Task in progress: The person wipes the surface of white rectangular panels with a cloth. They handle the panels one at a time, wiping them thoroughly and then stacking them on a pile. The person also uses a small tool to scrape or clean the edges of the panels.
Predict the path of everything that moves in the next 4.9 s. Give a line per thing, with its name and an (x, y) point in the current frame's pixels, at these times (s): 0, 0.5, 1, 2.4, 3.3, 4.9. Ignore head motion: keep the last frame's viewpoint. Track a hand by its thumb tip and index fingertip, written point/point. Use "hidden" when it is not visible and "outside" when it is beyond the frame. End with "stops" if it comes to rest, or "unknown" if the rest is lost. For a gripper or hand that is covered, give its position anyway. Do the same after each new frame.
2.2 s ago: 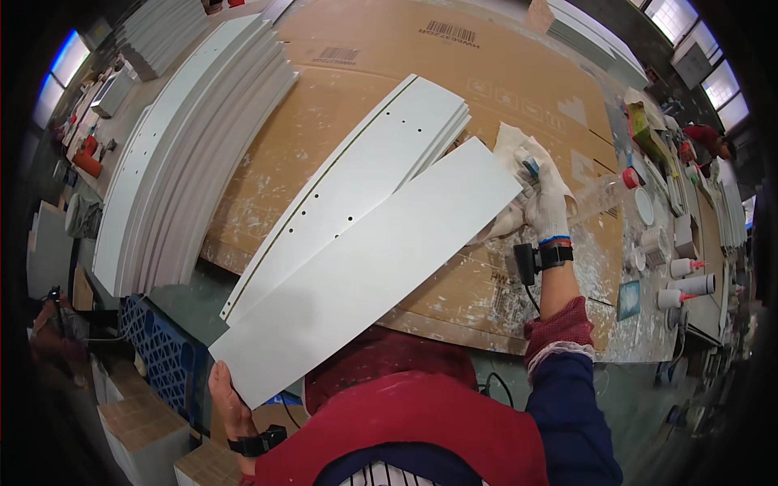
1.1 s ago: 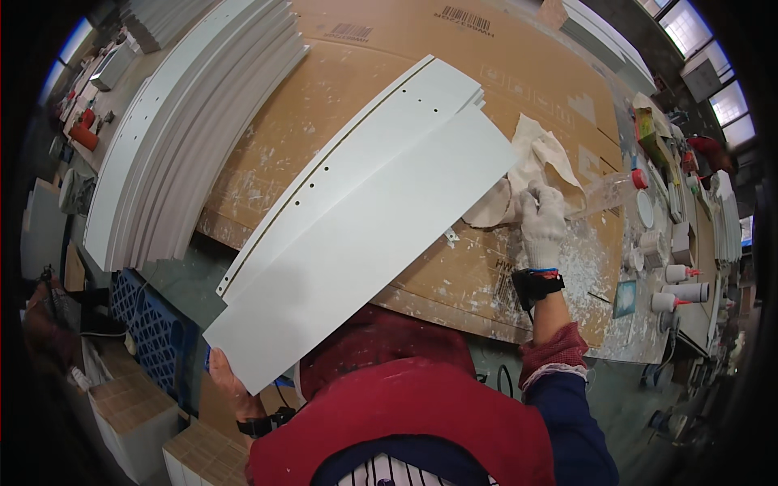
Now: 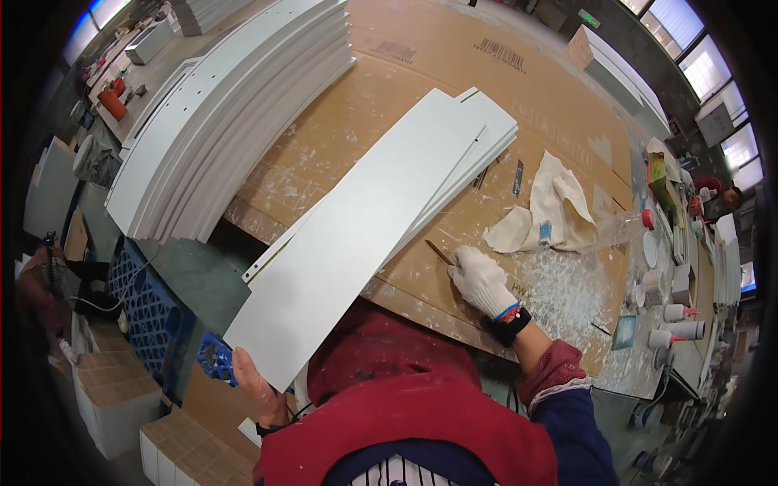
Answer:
white grooved panel with holes: (368, 225) (380, 209) (394, 222) (399, 219) (380, 233) (326, 251)
metal scraper blade: (442, 255) (347, 238) (481, 94) (501, 109) (488, 117) (278, 379)
left hand: (257, 349)/(251, 335) (259, 354)/(257, 334) (257, 366)/(249, 347) (246, 358)/(247, 341) (241, 352)/(253, 338) (228, 330)/(253, 291)
right hand: (455, 267)/(460, 261) (377, 240)/(378, 233) (484, 101)/(487, 104) (504, 120)/(505, 123) (497, 124)/(495, 121) (294, 370)/(283, 367)

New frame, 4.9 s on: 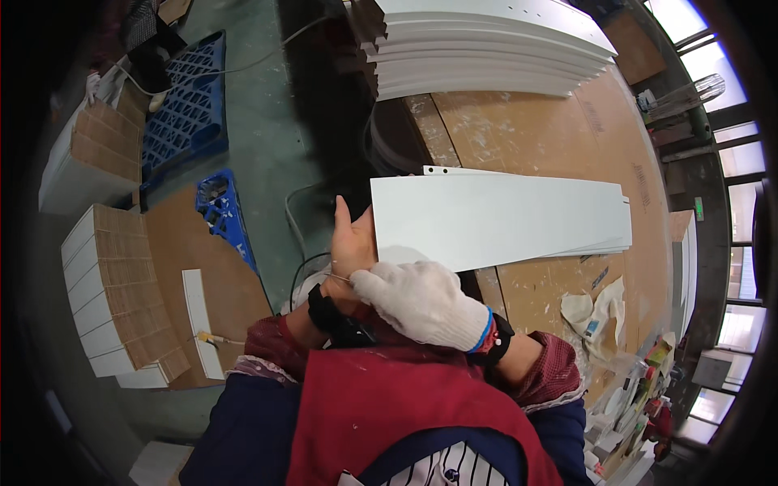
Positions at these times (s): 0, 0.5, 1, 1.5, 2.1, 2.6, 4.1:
white grooved panel with holes: (517, 219) (518, 217) (511, 219) (520, 210) (518, 121) outside outside
white grooved panel with holes: (561, 251) (561, 251) (561, 251) (561, 251) (561, 251) (561, 251) (534, 215)
metal scraper blade: (344, 279) (393, 207) (426, 247) (510, 285) (514, 287) (515, 289) (465, 212)
left hand: (337, 193)/(407, 184) (328, 198)/(396, 186) (321, 185)/(366, 168) (388, 239)/(412, 230) (400, 47)/(411, 43) outside (407, 229)/(391, 208)
right hand: (384, 286)/(376, 275) (409, 239)/(406, 225) (448, 274)/(441, 261) (515, 301)/(506, 301) (515, 299)/(507, 303) (519, 294)/(509, 303) (479, 240)/(478, 231)

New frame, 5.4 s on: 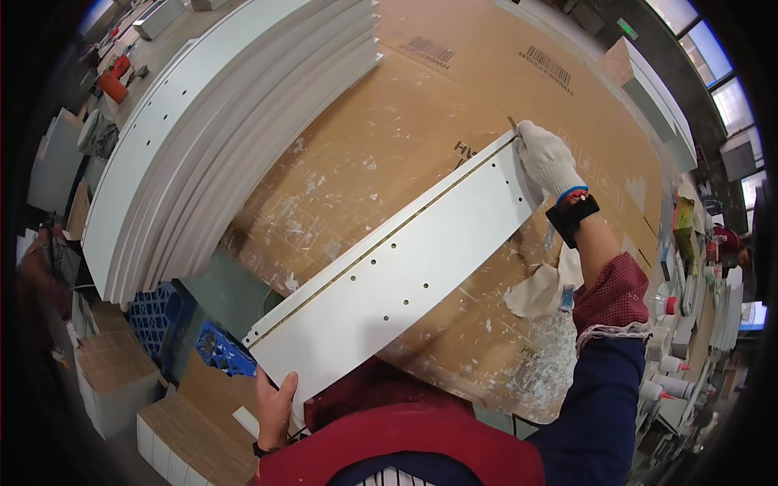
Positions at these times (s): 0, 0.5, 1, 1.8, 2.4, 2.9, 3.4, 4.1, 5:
white grooved panel with holes: (401, 261) (386, 279) (354, 304) (360, 311) (359, 305) (336, 338) (403, 315) (444, 247) (437, 240)
metal scraper blade: (515, 128) (451, 165) (371, 215) (296, 306) (251, 366) (344, 295) (325, 336) (562, 164) (569, 149)
left hand: (292, 374)/(277, 351) (299, 369)/(286, 345) (307, 376)/(290, 341) (313, 367)/(292, 332) (320, 379)/(302, 348) (268, 357)/(277, 341) (292, 359)/(271, 334) (286, 374)/(261, 345) (284, 378)/(259, 349)
right hand: (522, 140)/(526, 140) (354, 298)/(348, 289) (388, 232)/(389, 226) (334, 283)/(331, 272) (280, 367)/(274, 359) (362, 323)/(367, 321) (354, 357)/(353, 348) (562, 175)/(563, 174) (573, 162)/(574, 160)

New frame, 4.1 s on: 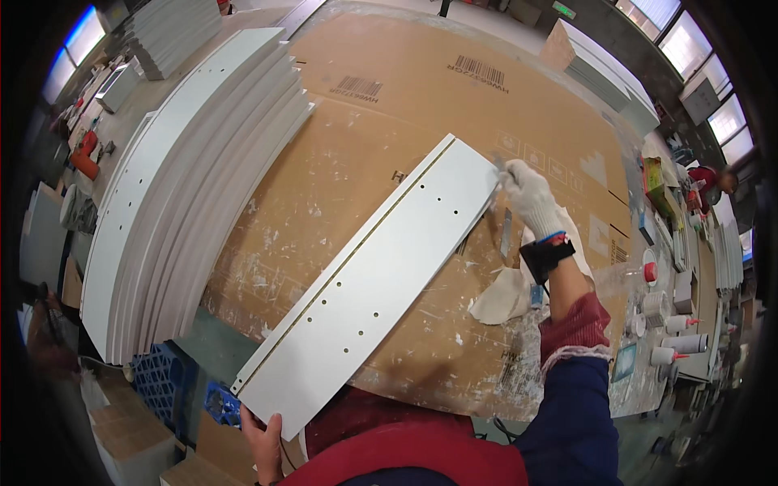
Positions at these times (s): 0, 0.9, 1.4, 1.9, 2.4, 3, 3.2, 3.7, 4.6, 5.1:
white grooved panel with holes: (365, 279) (362, 288) (361, 305) (357, 297) (347, 319) (349, 307) (361, 299) (360, 285) (357, 310) (360, 307)
metal scraper blade: (501, 165) (507, 149) (456, 163) (388, 214) (309, 276) (334, 372) (433, 353) (439, 360) stops
small blue sanding pad: (536, 295) (536, 295) (536, 295) (536, 295) (536, 295) (536, 295) (536, 295) (539, 286) (382, 212) (360, 213)
left hand: (278, 416)/(252, 392) (276, 419)/(251, 396) (283, 412)/(264, 392) (288, 400)/(265, 378) (299, 409)/(270, 383) (291, 409)/(268, 384) (286, 407)/(262, 385) (274, 408)/(265, 400) (284, 411)/(279, 394) (284, 412)/(277, 395)
right hand: (503, 176)/(506, 175) (513, 160)/(515, 158) (460, 175)/(465, 172) (306, 316)/(309, 307) (318, 295)/(328, 286) (353, 391)/(360, 381) (443, 363)/(447, 360) (539, 291)/(552, 284) (390, 218)/(388, 199) (355, 219)/(368, 211)

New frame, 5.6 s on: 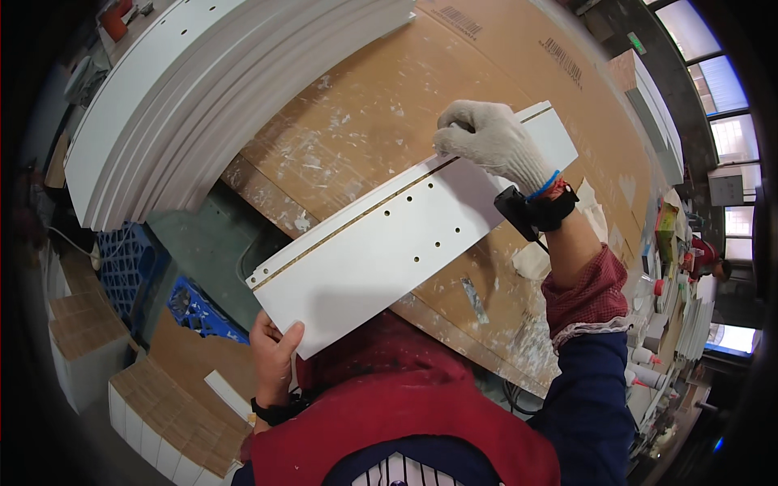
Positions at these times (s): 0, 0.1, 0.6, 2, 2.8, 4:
white grooved panel with holes: (419, 222) (423, 222) (416, 227) (420, 222) (422, 198) (402, 221)
small blue sanding pad: (464, 127) (464, 127) (464, 128) hidden (591, 178) (591, 152)
left hand: (299, 325)/(290, 302) (299, 323)/(291, 302) (313, 319)/(305, 301) (315, 310)/(307, 296) (281, 320)/(271, 300) (284, 328)/(273, 308)
right hand: (454, 133)/(455, 132) (465, 126)/(469, 126) (470, 112)/(469, 115) (237, 274)/(239, 256) (597, 174)/(593, 175) (602, 151)/(587, 147)

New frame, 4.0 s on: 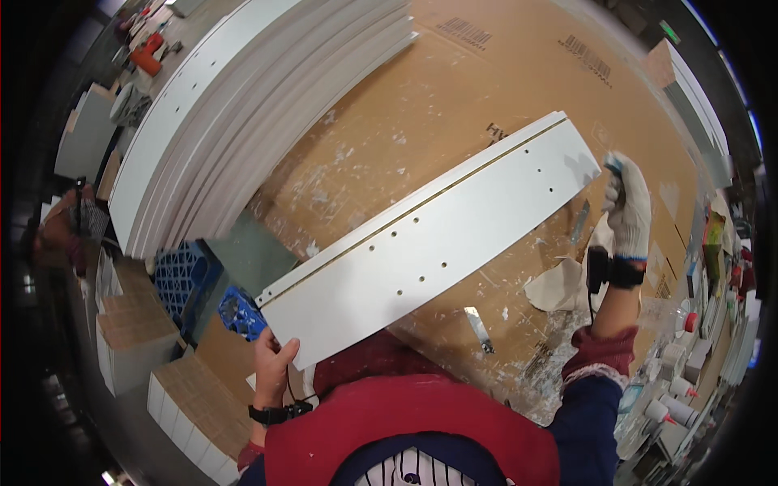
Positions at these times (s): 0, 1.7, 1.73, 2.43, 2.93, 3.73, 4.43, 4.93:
white grooved panel with holes: (413, 247) (407, 252) (408, 250) (407, 255) (392, 266) (394, 263) (413, 246) (422, 231)
small blue sanding pad: (613, 164) (550, 222) (546, 227) (330, 372) hidden hidden (389, 359) (527, 264)
left hand: (294, 340)/(289, 321) (324, 347)/(323, 307) (325, 346)/(327, 306) (286, 333)/(285, 312) (280, 313)/(288, 296) (285, 301)/(295, 283) (294, 313)/(308, 294) (295, 315)/(312, 296)
right hand: (626, 161)/(610, 158) (567, 218)/(556, 205) (562, 225)/(552, 212) (340, 383)/(327, 358) (306, 384)/(304, 371) (292, 390)/(293, 378) (384, 369)/(385, 343) (553, 249)/(532, 245)

